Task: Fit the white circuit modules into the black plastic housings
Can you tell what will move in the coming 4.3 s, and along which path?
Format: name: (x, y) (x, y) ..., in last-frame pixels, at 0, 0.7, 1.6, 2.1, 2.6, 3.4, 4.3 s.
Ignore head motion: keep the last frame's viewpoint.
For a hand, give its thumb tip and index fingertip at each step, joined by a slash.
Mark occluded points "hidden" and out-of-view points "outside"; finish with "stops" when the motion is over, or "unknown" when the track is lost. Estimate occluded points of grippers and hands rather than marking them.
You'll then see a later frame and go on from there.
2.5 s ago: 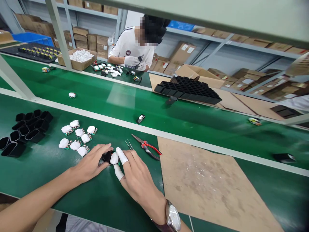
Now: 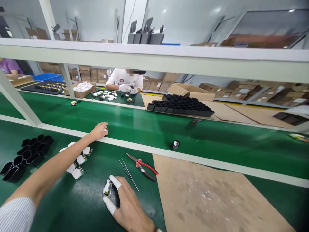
black plastic housing: (107, 189) (101, 185) (102, 180) (102, 182) (102, 181) (103, 181) (101, 187)
white circuit module: (105, 130) (98, 160) stops
left hand: (109, 132)/(110, 126) (105, 191)/(112, 175) (100, 185)/(108, 172) (101, 186)/(108, 174) (102, 185)/(109, 173) (103, 186)/(110, 174) (104, 194)/(112, 179)
right hand: (110, 197)/(110, 177) (110, 192)/(110, 174) (113, 191)/(110, 175) (111, 191)/(107, 175) (113, 190)/(109, 173) (113, 190)/(108, 175) (111, 194)/(107, 188)

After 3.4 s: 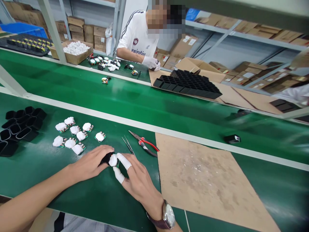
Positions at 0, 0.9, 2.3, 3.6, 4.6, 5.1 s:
black plastic housing: (107, 158) (105, 163) (100, 161) (101, 161) (107, 160) (104, 152)
white circuit module: (113, 160) (111, 162) (105, 161) (108, 161) (109, 159) (112, 151)
metal tweezers: (129, 146) (129, 146) (129, 146) (119, 161) (125, 146) (124, 146)
left hand: (108, 161)/(115, 152) (109, 169)/(117, 156) (104, 165)/(109, 165) (107, 166)/(109, 159) (105, 165)/(106, 168) (101, 143)/(98, 149)
right hand: (120, 167)/(116, 154) (118, 171)/(114, 166) (111, 167)/(101, 159) (124, 166)/(119, 168) (130, 150)/(125, 146) (129, 154)/(125, 147)

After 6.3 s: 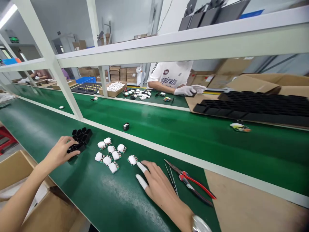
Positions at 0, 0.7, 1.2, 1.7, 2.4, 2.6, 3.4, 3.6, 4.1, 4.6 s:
white circuit module: (132, 160) (149, 180) (152, 183) (155, 180) (145, 186) (144, 185) stops
black plastic housing: (72, 149) (130, 172) (136, 175) (132, 177) (136, 179) stops
left hand: (80, 150)/(79, 144) (135, 183)/(129, 181) (138, 183)/(141, 162) (127, 173)/(140, 178) (138, 185)/(143, 166) (138, 187)/(144, 168) stops
right hand: (141, 173)/(138, 164) (154, 189)/(148, 178) (157, 188)/(153, 177) (160, 187)/(156, 174) (150, 193)/(145, 176) (150, 193)/(143, 175) (148, 191)/(143, 171) (151, 193)/(144, 173) (150, 192)/(145, 174) (152, 195)/(145, 180)

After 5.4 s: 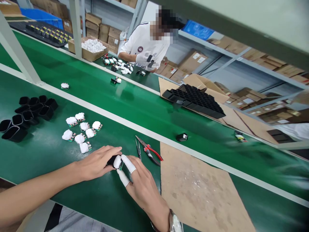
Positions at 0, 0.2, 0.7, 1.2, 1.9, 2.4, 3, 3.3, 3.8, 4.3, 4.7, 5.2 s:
metal tweezers: (139, 148) (139, 148) (139, 148) (139, 148) (139, 148) (133, 158) (130, 166) (129, 164) (127, 164) (129, 163) stops
left hand: (113, 165)/(123, 149) (112, 164)/(122, 149) (112, 164)/(122, 150) (114, 165)/(123, 150) (112, 168)/(122, 147) (115, 170)/(121, 156) (115, 174)/(117, 160) (113, 167)/(121, 158) stops
right hand: (125, 171)/(121, 156) (126, 172)/(122, 157) (124, 170)/(122, 155) (124, 170)/(121, 155) (118, 173)/(115, 162) (139, 166)/(133, 156) (142, 180)/(134, 183) (141, 177)/(134, 182) (135, 169)/(130, 174) (140, 170)/(135, 176) (138, 171)/(131, 175) (140, 171)/(131, 169)

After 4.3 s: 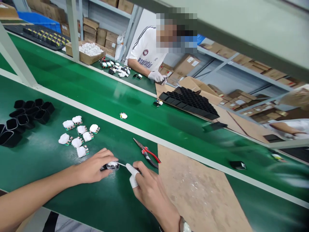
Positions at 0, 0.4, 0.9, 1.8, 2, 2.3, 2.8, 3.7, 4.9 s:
white circuit module: (113, 165) (113, 167) (113, 168) (117, 172) (115, 169) (121, 169) (155, 173) (148, 118) (148, 118)
metal tweezers: (127, 166) (126, 168) (127, 167) (130, 163) (130, 163) (131, 161) (133, 158) hidden (144, 159)
black plastic housing: (109, 166) (108, 168) (108, 169) (114, 174) (113, 170) (119, 170) (154, 177) (147, 120) (147, 120)
white circuit module: (124, 116) (124, 116) (124, 116) (150, 127) (141, 126) (120, 145) (122, 146) (122, 146) (131, 165)
black plastic housing: hidden hidden hidden hidden hidden hidden hidden (38, 107) (111, 160)
left hand: (111, 169)/(120, 164) (111, 169)/(120, 163) (112, 170)/(121, 162) (111, 174)/(113, 168) (112, 172)/(112, 167) (112, 173)/(116, 167) (117, 158)/(118, 160) (51, 105)/(43, 105) (115, 168)/(121, 150)
right hand: (138, 174)/(133, 180) (136, 175)/(129, 179) (137, 174)/(129, 173) (149, 130)/(151, 125) (141, 129)/(139, 125) (122, 150)/(118, 143) (137, 165)/(131, 160) (130, 156)/(132, 146) (131, 169)/(133, 158)

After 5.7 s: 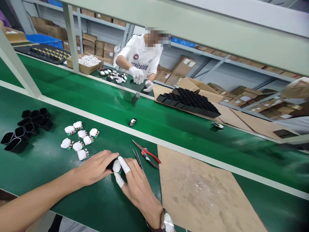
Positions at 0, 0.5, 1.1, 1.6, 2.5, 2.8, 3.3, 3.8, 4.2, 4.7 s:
white circuit module: (117, 166) (120, 165) (122, 165) (116, 165) (117, 166) (120, 167) (121, 167) (124, 164) (119, 166) (110, 162)
black plastic housing: (111, 165) (113, 164) (113, 164) (110, 164) (111, 166) (113, 168) (114, 169) (109, 157) (106, 159) (106, 161)
left hand: (111, 168)/(119, 155) (114, 169)/(120, 156) (117, 172)/(119, 155) (115, 169)/(118, 154) (114, 171)/(119, 158) (117, 172)/(121, 159) (116, 173)/(120, 160) (113, 163)/(113, 149) (110, 165)/(111, 147) (105, 164)/(111, 149)
right hand: (121, 172)/(118, 156) (131, 174)/(122, 163) (125, 171)/(121, 157) (121, 172)/(117, 167) (123, 173)/(118, 171) (127, 175)/(122, 176) (126, 173)/(123, 174) (131, 168)/(125, 160) (124, 172)/(119, 157) (119, 169)/(115, 157)

